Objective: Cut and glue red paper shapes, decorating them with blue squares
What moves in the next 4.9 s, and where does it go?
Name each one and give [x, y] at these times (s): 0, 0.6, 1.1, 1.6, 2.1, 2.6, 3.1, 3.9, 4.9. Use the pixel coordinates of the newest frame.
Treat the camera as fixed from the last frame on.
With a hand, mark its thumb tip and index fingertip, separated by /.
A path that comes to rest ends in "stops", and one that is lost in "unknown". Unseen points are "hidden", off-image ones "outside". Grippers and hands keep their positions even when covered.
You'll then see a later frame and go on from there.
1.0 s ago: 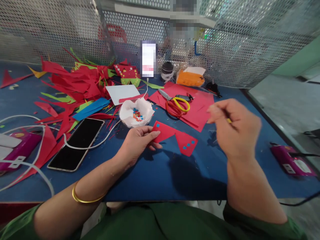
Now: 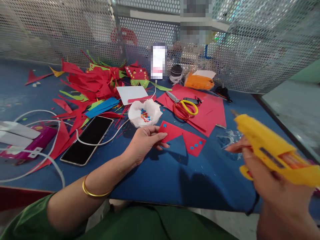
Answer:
red paper cutout with blue dots: [182, 135] [181, 129] stops
yellow hot glue gun: [267, 148] [190, 157] [189, 156] [189, 157] [188, 157] [189, 156] [189, 156] [189, 156] [191, 157]
right hand: [238, 147]/[240, 146] [178, 158]/[181, 155] [177, 158]/[183, 158] [177, 157]/[185, 161] [178, 156]/[186, 161] [178, 156]/[187, 162] stops

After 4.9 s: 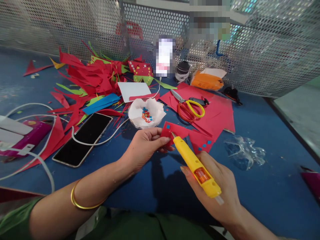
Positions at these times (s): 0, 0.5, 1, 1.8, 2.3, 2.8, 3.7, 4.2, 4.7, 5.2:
red paper cutout with blue dots: [187, 134] [181, 134] [182, 134] [187, 137] [188, 145] [181, 155] [180, 152] [179, 144] [189, 145] [180, 142]
yellow hot glue gun: [197, 167] [223, 169] [238, 156] [251, 145] [255, 152] stops
small blue paper dot: hidden hidden hidden hidden hidden hidden [147, 107] [175, 134] [186, 138] [181, 137]
left hand: [173, 138]/[174, 137] [173, 137]/[173, 137] [172, 137]/[171, 136] [171, 137]/[172, 135] [167, 143]/[169, 143] [166, 151]/[167, 153] [164, 148]/[167, 151] [165, 143]/[166, 143] [176, 142]/[169, 129] [173, 146]/[174, 145]
right hand: [184, 165]/[194, 173] [200, 166]/[199, 166] unknown

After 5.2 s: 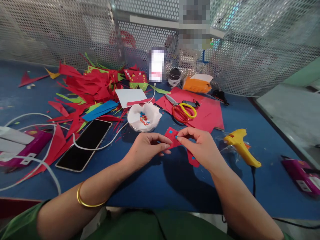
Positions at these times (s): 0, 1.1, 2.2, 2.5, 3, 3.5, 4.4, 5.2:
small blue paper dot: [177, 137] [168, 140] [168, 140] [173, 138] [173, 137] [172, 139] [170, 139] [167, 140]
left hand: [170, 145]/[171, 144] [169, 142]/[169, 143] [169, 141]/[168, 143] [170, 141]/[169, 143] [169, 142]/[164, 146] [169, 141]/[169, 142] stops
right hand: [178, 137]/[178, 139] [172, 140]/[171, 143] [173, 139]/[172, 141] [177, 136]/[176, 140] [177, 136]/[176, 140] [176, 138]/[175, 142] [174, 139]/[173, 144] [177, 137]/[176, 131]

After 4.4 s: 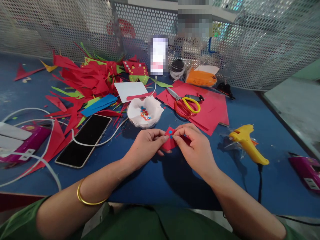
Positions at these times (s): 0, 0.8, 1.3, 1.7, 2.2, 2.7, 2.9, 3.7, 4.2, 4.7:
red paper cutout with blue dots: [174, 141] [177, 142] [176, 142] [175, 142] [183, 137] [183, 133] [183, 134] [173, 128] [180, 126] [180, 126]
yellow hot glue gun: [247, 141] [247, 141] [247, 141] [247, 141] [247, 141] [247, 141] [248, 142] [193, 159] [181, 153] [183, 152]
small blue paper dot: [171, 136] [169, 137] [168, 137] [167, 136] [168, 131] [164, 127] [165, 128] [165, 126] stops
left hand: [170, 136]/[172, 142] [172, 136]/[170, 141] [173, 137]/[169, 143] [172, 137]/[167, 144] [170, 136]/[167, 138] [169, 133]/[165, 135] [169, 134]/[165, 136] [167, 134]/[168, 132] stops
right hand: [176, 136]/[175, 141] [180, 134]/[178, 128] [179, 136]/[177, 127] [179, 136]/[177, 127] [196, 126]/[195, 117] [242, 144]/[247, 144] [237, 143]/[245, 146] [190, 155]/[188, 151] [182, 158]/[186, 162] [181, 156]/[187, 161]

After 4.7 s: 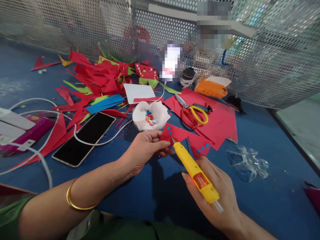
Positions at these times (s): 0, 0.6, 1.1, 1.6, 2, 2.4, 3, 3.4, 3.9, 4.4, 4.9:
red paper cutout with blue dots: [187, 137] [186, 137] [187, 137] [187, 136] [187, 136] [187, 136] [187, 136] [186, 136] [183, 136] [187, 140] [187, 143]
yellow hot glue gun: [195, 173] [195, 173] [196, 173] [197, 173] [196, 172] [197, 172] [196, 173] [196, 175] [219, 177] [303, 163] [258, 156]
right hand: [185, 170]/[191, 177] [186, 170]/[192, 178] [186, 170]/[195, 180] [186, 171]/[196, 182] [186, 170]/[197, 181] [186, 171]/[198, 182] [186, 171]/[196, 182] [186, 172]/[197, 184] [200, 172]/[203, 179] [267, 162]/[255, 154] [254, 162]/[254, 160]

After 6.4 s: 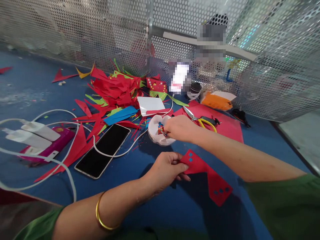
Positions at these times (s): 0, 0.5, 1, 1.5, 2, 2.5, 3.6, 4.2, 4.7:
red paper cutout with blue dots: [207, 171] [206, 170] [204, 167] [204, 163] [207, 169] [207, 168] [202, 159] [202, 159] [204, 158]
small blue paper dot: [190, 160] [190, 159] [188, 155] [189, 153] [193, 158] [198, 156] [193, 153] [194, 154] [194, 151]
small blue paper dot: hidden hidden [174, 124] [204, 156] [203, 164] [204, 162] [194, 163] [195, 163] [198, 162]
left hand: [189, 166]/[192, 167] [188, 166]/[191, 166] [185, 162]/[189, 162] [189, 160]/[190, 161] [196, 165]/[188, 155] [198, 169]/[193, 170] [196, 166]/[195, 166] [196, 164]/[195, 167] [197, 163]/[193, 164]
right hand: [168, 131]/[168, 134] [168, 130]/[168, 132] [176, 124]/[175, 127] [206, 157]/[204, 156] [204, 164]/[203, 167] [206, 161]/[203, 163] [200, 165]/[196, 166] [201, 165]/[197, 166] [205, 163]/[203, 163]

